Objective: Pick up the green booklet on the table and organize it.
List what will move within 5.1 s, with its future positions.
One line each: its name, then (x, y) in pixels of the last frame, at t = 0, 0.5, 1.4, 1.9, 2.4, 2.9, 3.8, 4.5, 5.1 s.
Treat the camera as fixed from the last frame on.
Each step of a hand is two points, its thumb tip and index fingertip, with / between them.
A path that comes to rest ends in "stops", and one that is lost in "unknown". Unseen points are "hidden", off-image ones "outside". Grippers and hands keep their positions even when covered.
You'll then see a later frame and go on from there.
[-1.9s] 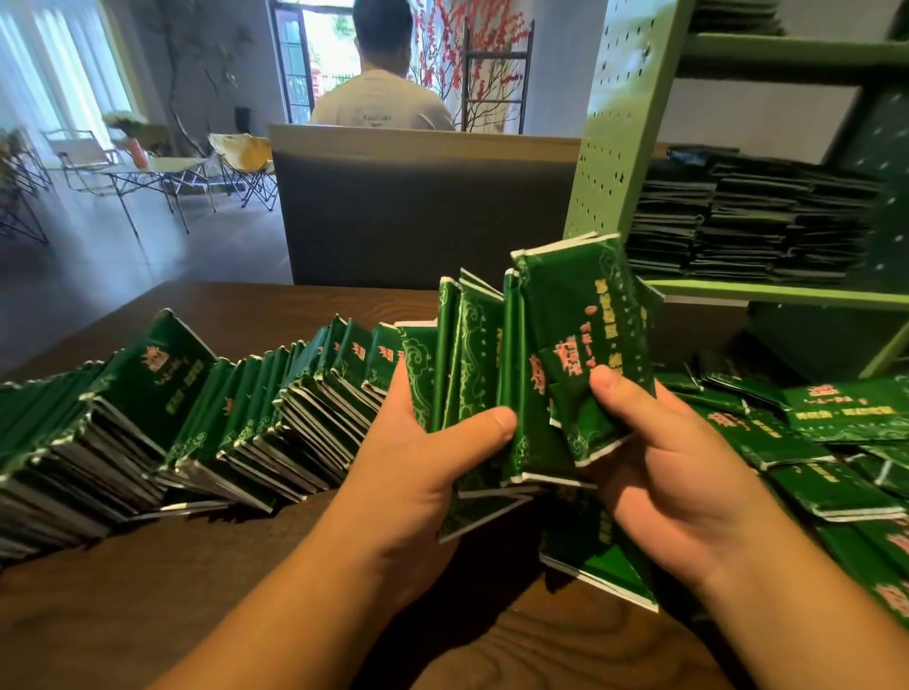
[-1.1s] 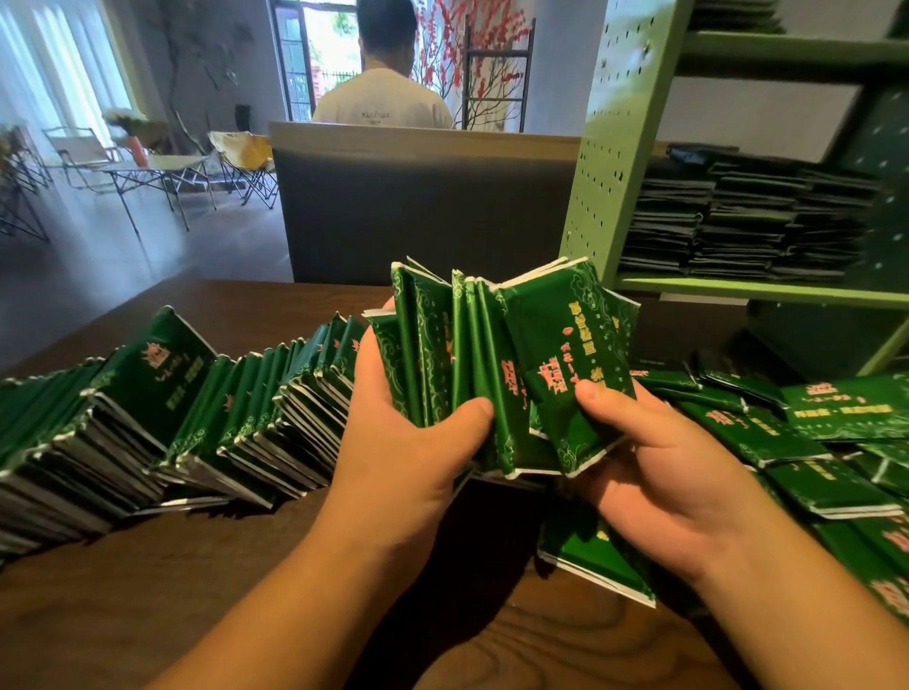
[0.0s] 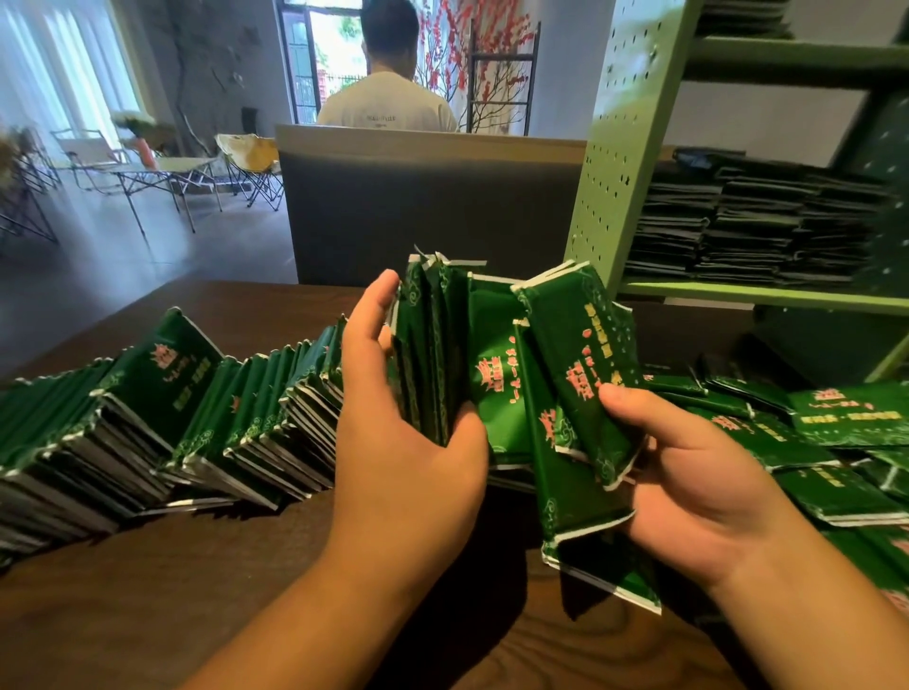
stack of green booklets: (508, 384) (525, 372) (528, 395) (531, 388) (518, 385) (526, 368) (515, 421) (541, 427) (522, 469)
left hand: (475, 405)/(410, 274) (477, 407)/(442, 282) (476, 354)/(526, 368) (524, 407)/(495, 357) (504, 406)/(468, 345) (500, 407)/(459, 328) (521, 433)/(498, 362) (482, 417)/(513, 369) (503, 406)/(482, 327)
right hand: (633, 430)/(554, 381) (607, 408)/(570, 349) (651, 427)/(541, 365) (594, 380)/(598, 367) (598, 389)/(579, 356) (604, 371)/(591, 351) (561, 411)/(566, 358) (559, 476)/(544, 392) (509, 516)/(543, 324)

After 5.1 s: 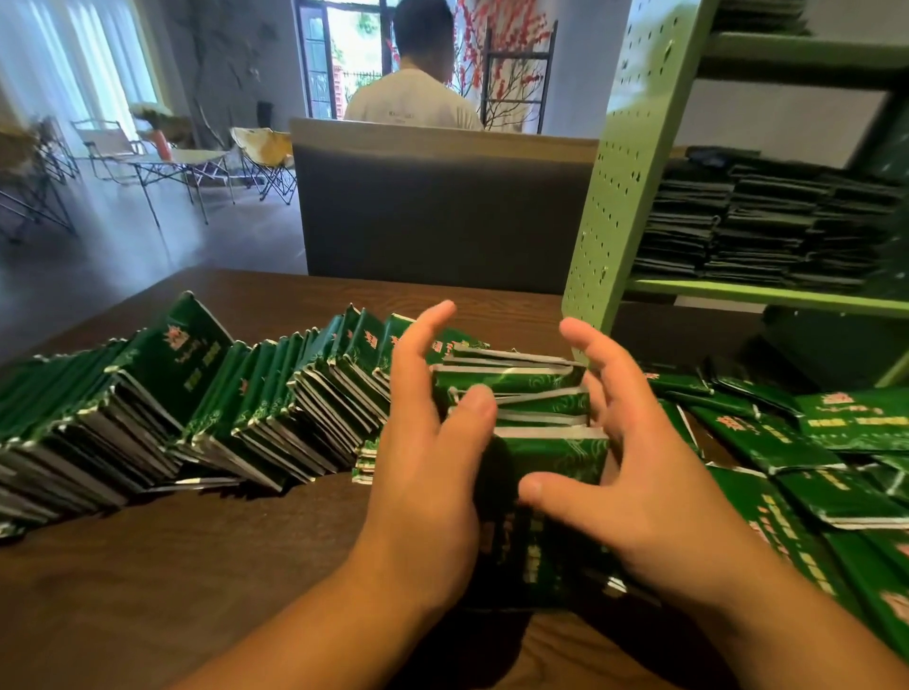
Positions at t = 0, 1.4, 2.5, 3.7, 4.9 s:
stack of green booklets: (523, 458) (520, 440) (529, 460) (550, 470) (555, 454)
left hand: (505, 395)/(487, 317) (485, 412)/(512, 372) (468, 397)/(497, 336) (551, 448)/(544, 381) (608, 484)/(548, 356)
right hand: (508, 503)/(548, 316) (512, 535)/(559, 313) (498, 569)/(541, 332) (571, 418)/(561, 413) (648, 389)/(546, 377)

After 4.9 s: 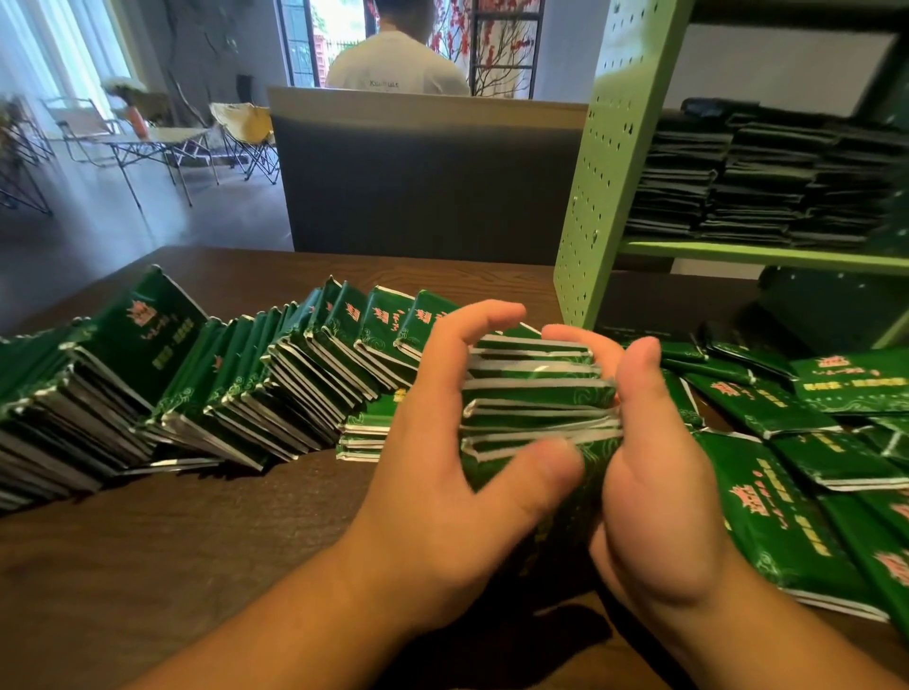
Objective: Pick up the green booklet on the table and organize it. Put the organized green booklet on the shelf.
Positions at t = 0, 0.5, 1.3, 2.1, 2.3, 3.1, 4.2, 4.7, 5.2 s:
stack of green booklets: (540, 420) (485, 413) (521, 348) hidden outside outside outside stops
left hand: (595, 448)/(532, 316) (521, 343)/(452, 256) (548, 334)/(523, 304) outside unknown
right hand: (640, 347)/(532, 340) (487, 449)/(500, 319) (509, 382)/(561, 274) unknown

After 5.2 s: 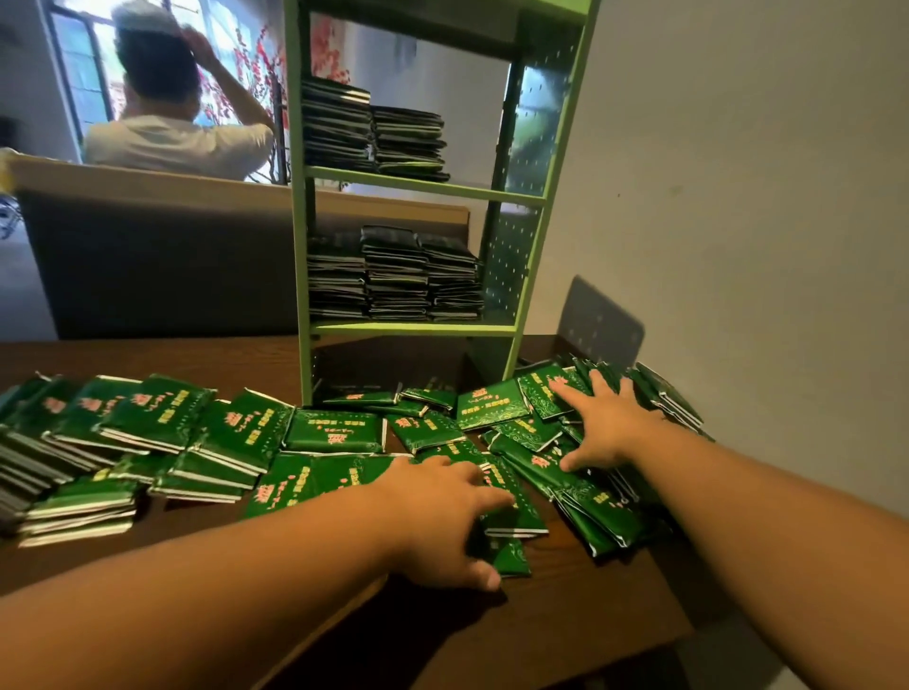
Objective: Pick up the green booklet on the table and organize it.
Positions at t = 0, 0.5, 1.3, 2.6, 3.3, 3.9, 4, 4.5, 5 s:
bunch of green booklets: (579, 401) (565, 401) (561, 370) (139, 393) (114, 431) (147, 439) (137, 441) (101, 436) (98, 434)
left hand: (500, 578)/(519, 488) (477, 544)/(504, 490) (490, 526)/(506, 454) (91, 370)/(154, 374) (161, 430)/(99, 359) (203, 475)/(175, 404) (168, 476)/(166, 403) (147, 458)/(166, 396) (140, 459)/(164, 394)
right hand: (559, 465)/(550, 375) (582, 434)/(528, 399) (592, 371)/(575, 343) (224, 401)/(243, 387) (196, 420)/(219, 412) (291, 377)/(233, 392) (286, 380)/(237, 392) (317, 369)/(306, 381) (319, 353)/(287, 358)

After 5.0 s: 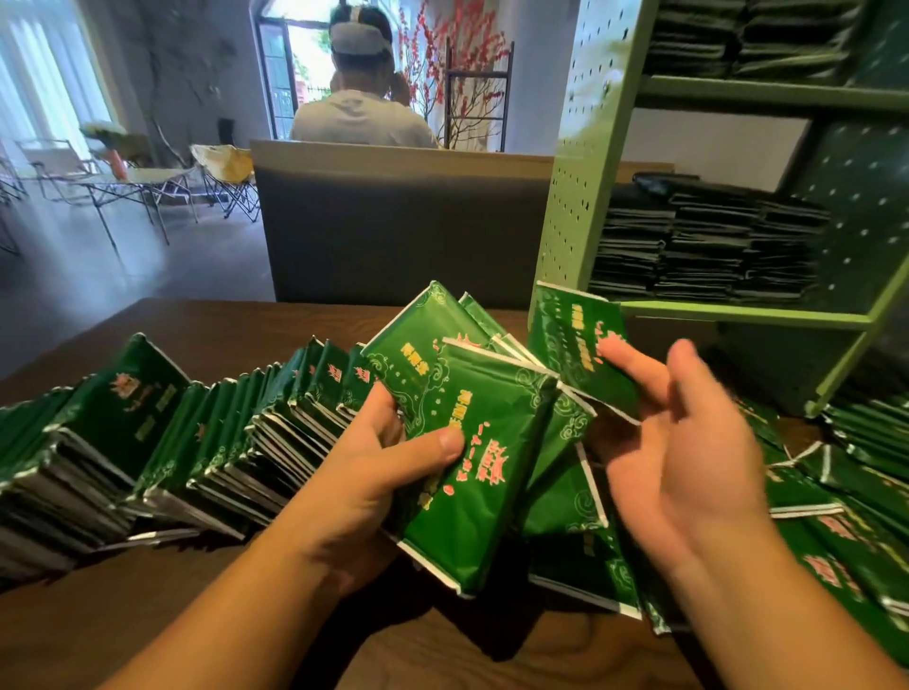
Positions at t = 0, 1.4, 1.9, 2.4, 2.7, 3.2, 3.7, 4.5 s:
bunch of green booklets: (476, 441) (454, 415) (485, 444) (469, 414) (501, 413) (487, 432) (480, 461) (515, 434)
left hand: (469, 462)/(464, 378) (463, 426)/(412, 379) (501, 472)/(453, 402) (348, 381)/(394, 399) (408, 405)/(366, 338) (436, 464)/(416, 329) (502, 459)/(430, 334) (458, 427)/(365, 307)
right hand: (665, 343)/(601, 344) (516, 413)/(499, 395) (606, 388)/(551, 346) (480, 451)/(505, 395) (560, 406)/(579, 351) (515, 420)/(524, 362) (498, 437)/(498, 378) (557, 390)/(618, 328)

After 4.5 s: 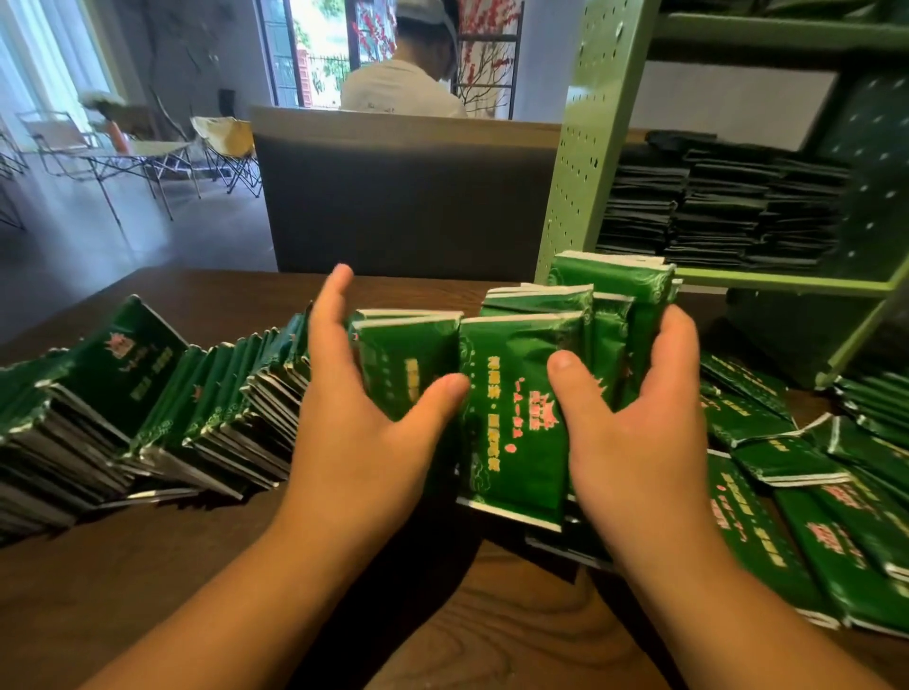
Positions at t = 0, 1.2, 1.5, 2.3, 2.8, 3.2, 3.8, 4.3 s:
bunch of green booklets: (514, 396) (510, 408) (507, 430) (512, 405) (516, 402) (516, 398) (502, 399) (500, 416)
left hand: (456, 389)/(360, 264) (445, 396)/(446, 340) (496, 426)/(482, 349) (452, 413)/(435, 292) (519, 413)/(462, 292) (543, 465)/(490, 298) (477, 422)/(443, 284) (442, 391)/(426, 307)
right hand: (559, 350)/(625, 288) (563, 344)/(597, 301) (521, 375)/(561, 334) (590, 328)/(618, 306) (551, 349)/(560, 320) (512, 402)/(540, 330) (511, 388)/(547, 332) (547, 367)/(566, 331)

